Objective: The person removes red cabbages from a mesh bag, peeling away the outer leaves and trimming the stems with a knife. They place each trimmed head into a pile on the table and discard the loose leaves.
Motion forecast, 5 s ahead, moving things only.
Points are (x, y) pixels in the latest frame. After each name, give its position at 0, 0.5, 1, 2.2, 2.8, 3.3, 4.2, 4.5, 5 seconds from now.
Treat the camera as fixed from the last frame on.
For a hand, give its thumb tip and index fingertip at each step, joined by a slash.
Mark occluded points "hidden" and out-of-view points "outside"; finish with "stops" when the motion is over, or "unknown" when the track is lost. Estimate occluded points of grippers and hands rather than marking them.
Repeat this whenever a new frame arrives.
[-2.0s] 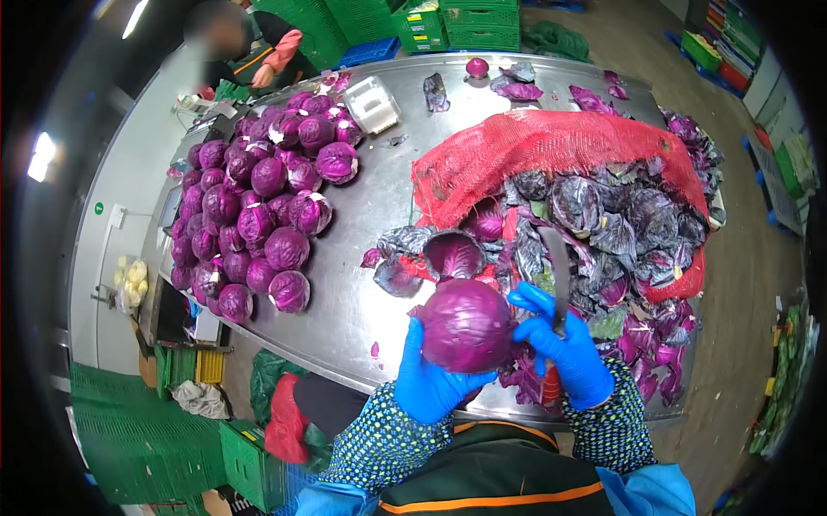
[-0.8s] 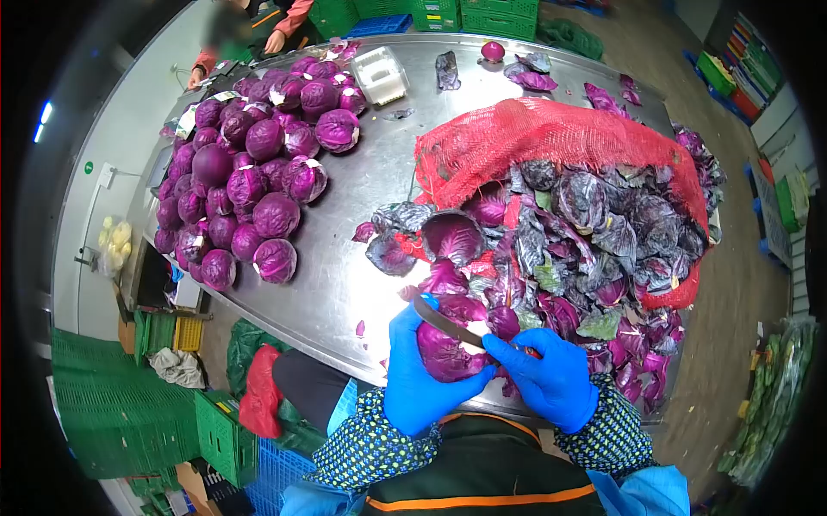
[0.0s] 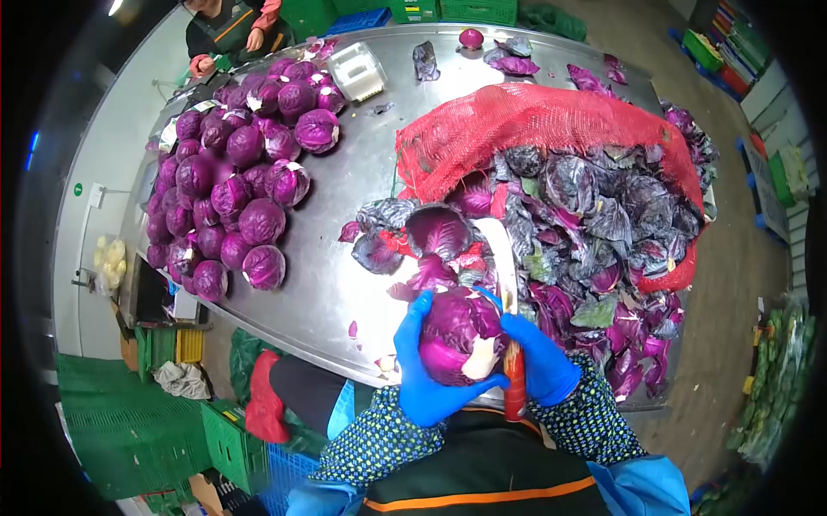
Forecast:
smooth red cabbage: (460, 337) (431, 333) (459, 373) (460, 348) (444, 358) (419, 325) (389, 307) (251, 316) (246, 305)
curved knife with red handle: (508, 303) (465, 334) (477, 278) (533, 295) (539, 301) (540, 309) (426, 346) hidden hidden
left hand: (497, 377)/(419, 303) (468, 369)/(399, 297) (482, 408)/(430, 332) (455, 397)/(441, 314) (472, 398)/(410, 314) (371, 336)/(429, 309) (354, 312)/(383, 286) (255, 304)/(244, 325) unknown
right hand: (503, 307)/(479, 296) (518, 367)/(492, 339) (499, 319)/(495, 271) (487, 348)/(487, 303) (490, 337)/(499, 306) (499, 348)/(506, 293) (418, 378)/(424, 370) (498, 348)/(500, 336) unknown

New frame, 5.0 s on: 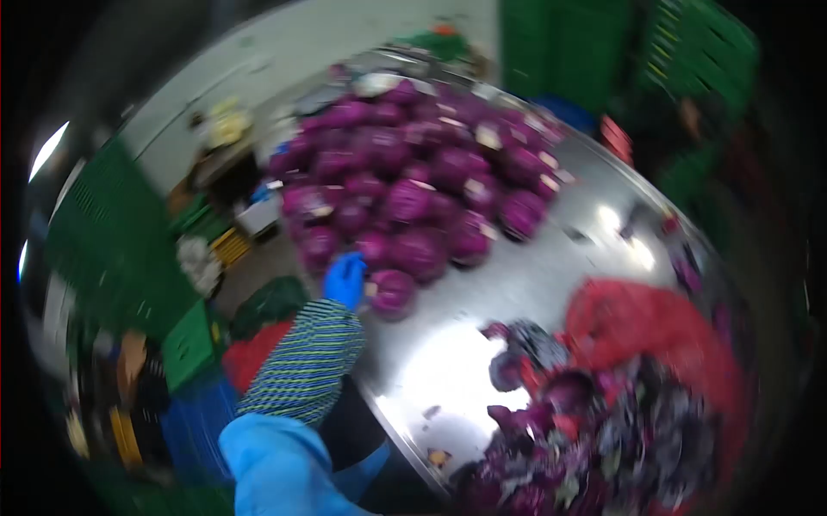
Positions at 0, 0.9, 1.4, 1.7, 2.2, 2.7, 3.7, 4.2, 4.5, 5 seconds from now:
smooth red cabbage: (353, 315) (352, 288) stops
large red cabbage: hidden (683, 416) (520, 465) (519, 471) (570, 472) (563, 470) (578, 474) (565, 474) (578, 491) (581, 500)
curved knife with red handle: hidden (679, 429) (632, 482) (625, 474) (582, 488) (570, 494) (601, 458) (600, 447) (632, 472) (611, 491)

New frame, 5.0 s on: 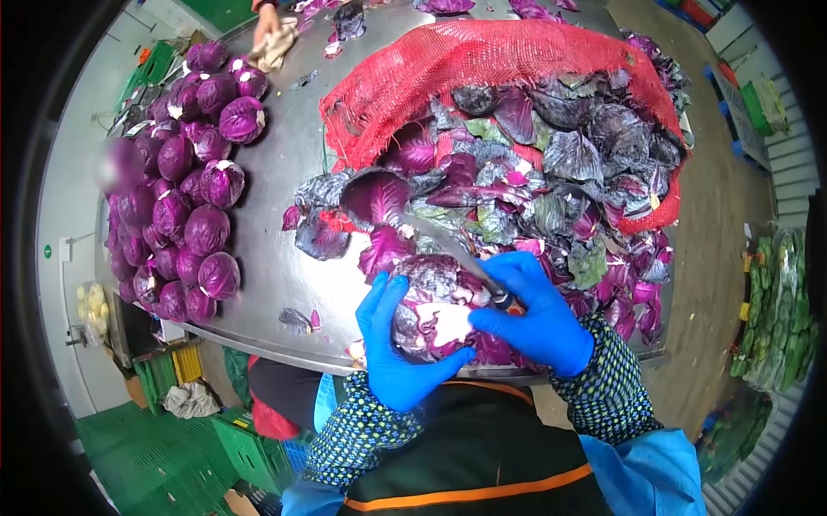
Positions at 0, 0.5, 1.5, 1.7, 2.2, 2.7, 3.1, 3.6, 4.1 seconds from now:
large red cabbage: (437, 307) (456, 297) (454, 279) (446, 282) (459, 303) (482, 301) (482, 301) (468, 306) (463, 304)
curved knife with red handle: (473, 267) (496, 243) (473, 252) (444, 249) (473, 234) (500, 242) (549, 235) (500, 292) (500, 280)
left hand: (461, 354)/(398, 282) (458, 349)/(441, 272) (468, 312)/(431, 250) (465, 304)/(409, 258) (457, 321)/(425, 270) (453, 274)/(441, 262) (456, 295)/(443, 270) (468, 316)/(450, 274) (434, 292)/(428, 263)
right hand: (482, 301)/(485, 261) (475, 306)/(475, 259) (492, 290)/(484, 259) (480, 280)/(467, 253) (474, 267)/(476, 251) (496, 270)/(498, 259) (531, 246)/(530, 238) (489, 329)/(500, 288) (488, 324)/(501, 281)

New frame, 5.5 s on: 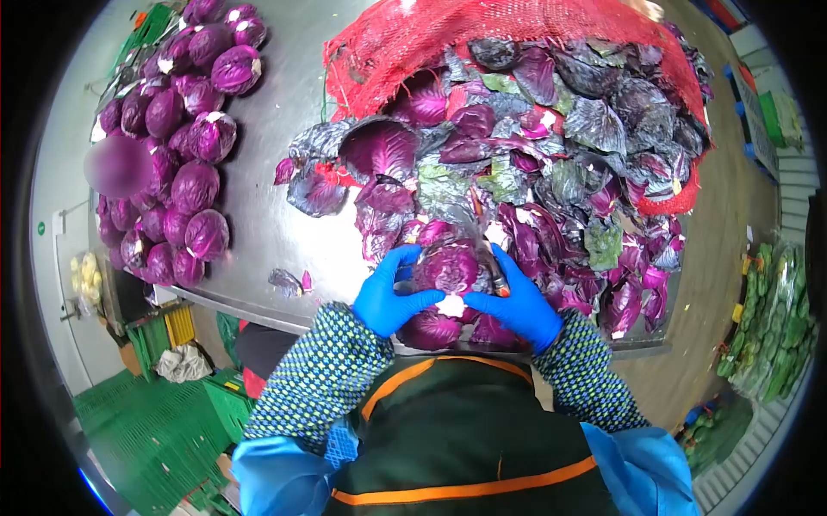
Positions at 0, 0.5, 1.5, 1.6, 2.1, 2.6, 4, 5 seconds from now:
large red cabbage: (452, 273) (466, 272) (447, 278) (446, 278) (473, 313) (483, 309) (440, 249) (429, 268)
curved knife with red handle: (488, 252) (527, 234) (485, 239) (479, 264) (489, 245) (504, 230) (504, 227) (437, 228)
left hand: (440, 300)/(416, 257) (428, 254)/(434, 233) (456, 312)/(411, 264) (457, 311)/(417, 265) (475, 332)/(468, 297) (476, 300)/(473, 262) (453, 289)/(415, 220) (452, 306)/(403, 237)
right hand: (473, 290)/(488, 242) (500, 258)/(509, 247) (504, 259)/(496, 234) (508, 280)/(498, 259) (480, 257)/(479, 229) (496, 265)/(499, 259) (491, 257)/(502, 221) (438, 236)/(435, 209)

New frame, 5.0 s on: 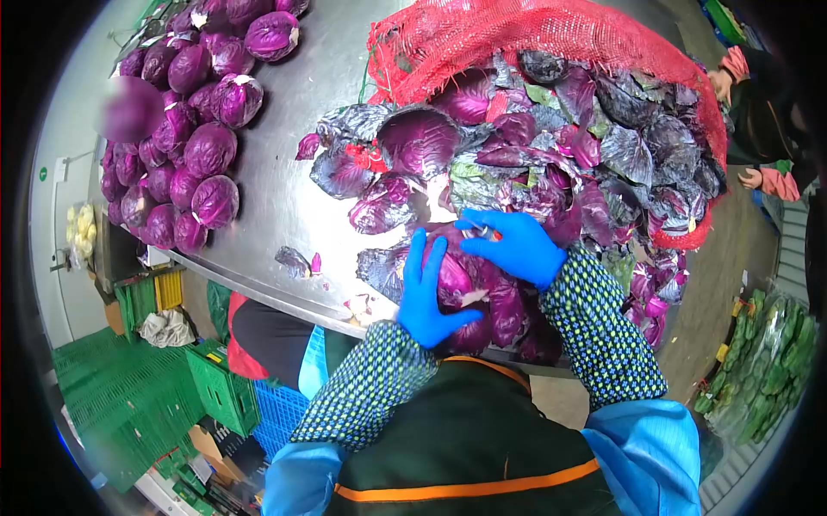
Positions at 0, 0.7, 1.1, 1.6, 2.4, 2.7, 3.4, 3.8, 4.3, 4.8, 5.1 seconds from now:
large red cabbage: (452, 268) (466, 232) (447, 251) (451, 247) (449, 252) (448, 258) (451, 249) (448, 267) (431, 288) (457, 281) (444, 269)
curved knife with red handle: (468, 230) (501, 201) (504, 173) (520, 163) (500, 192) (498, 179) (465, 173) (461, 240) (491, 275) (546, 274) (606, 176)
left hand: (469, 310)/(435, 234) (484, 263)/(430, 205) (464, 285)/(414, 220) (473, 275)/(422, 214) (461, 289)/(422, 215) (462, 291)/(417, 215) (463, 291)/(424, 220) (460, 304)/(428, 247) (446, 331)/(391, 232) (477, 346)/(391, 211) (409, 304)/(394, 220)
right hand: (468, 238)/(467, 210) (510, 239)/(507, 203) (503, 226)/(508, 190) (510, 207)/(513, 176) (511, 228)/(509, 194) (519, 228)/(508, 204) (456, 208)/(479, 172) (455, 254)/(465, 222) (449, 307)/(462, 228) (514, 322)/(519, 230) (566, 240)/(570, 223)

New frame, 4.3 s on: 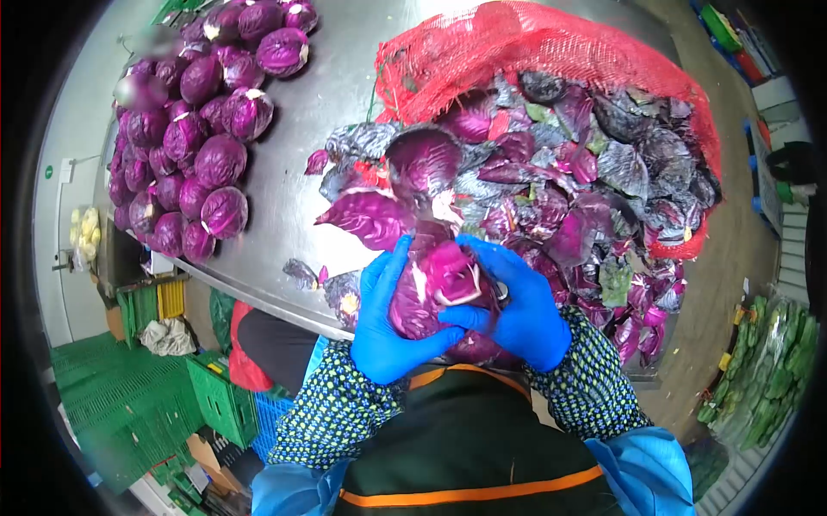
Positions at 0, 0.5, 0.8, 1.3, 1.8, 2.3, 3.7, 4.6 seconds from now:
large red cabbage: (437, 297) (462, 287) (450, 277) (437, 274) (461, 280) (477, 280) (454, 279) (478, 312)
curved knife with red handle: (494, 284) (544, 280) (599, 189) (562, 236) (561, 217) (515, 277) (620, 238) (535, 246)
left hand: (451, 337)/(400, 244) (481, 349)/(401, 223) (419, 308)/(403, 233) (436, 324)/(392, 211) (474, 357)/(391, 222) (487, 314)/(445, 250) (487, 330)/(442, 248) (485, 373)/(477, 299)
right hand: (454, 314)/(466, 240) (515, 326)/(519, 240) (562, 249)/(566, 234) (515, 255)/(501, 227) (537, 248)/(499, 206) (529, 318)/(531, 280) (578, 291)/(578, 257) (514, 300)/(518, 249)

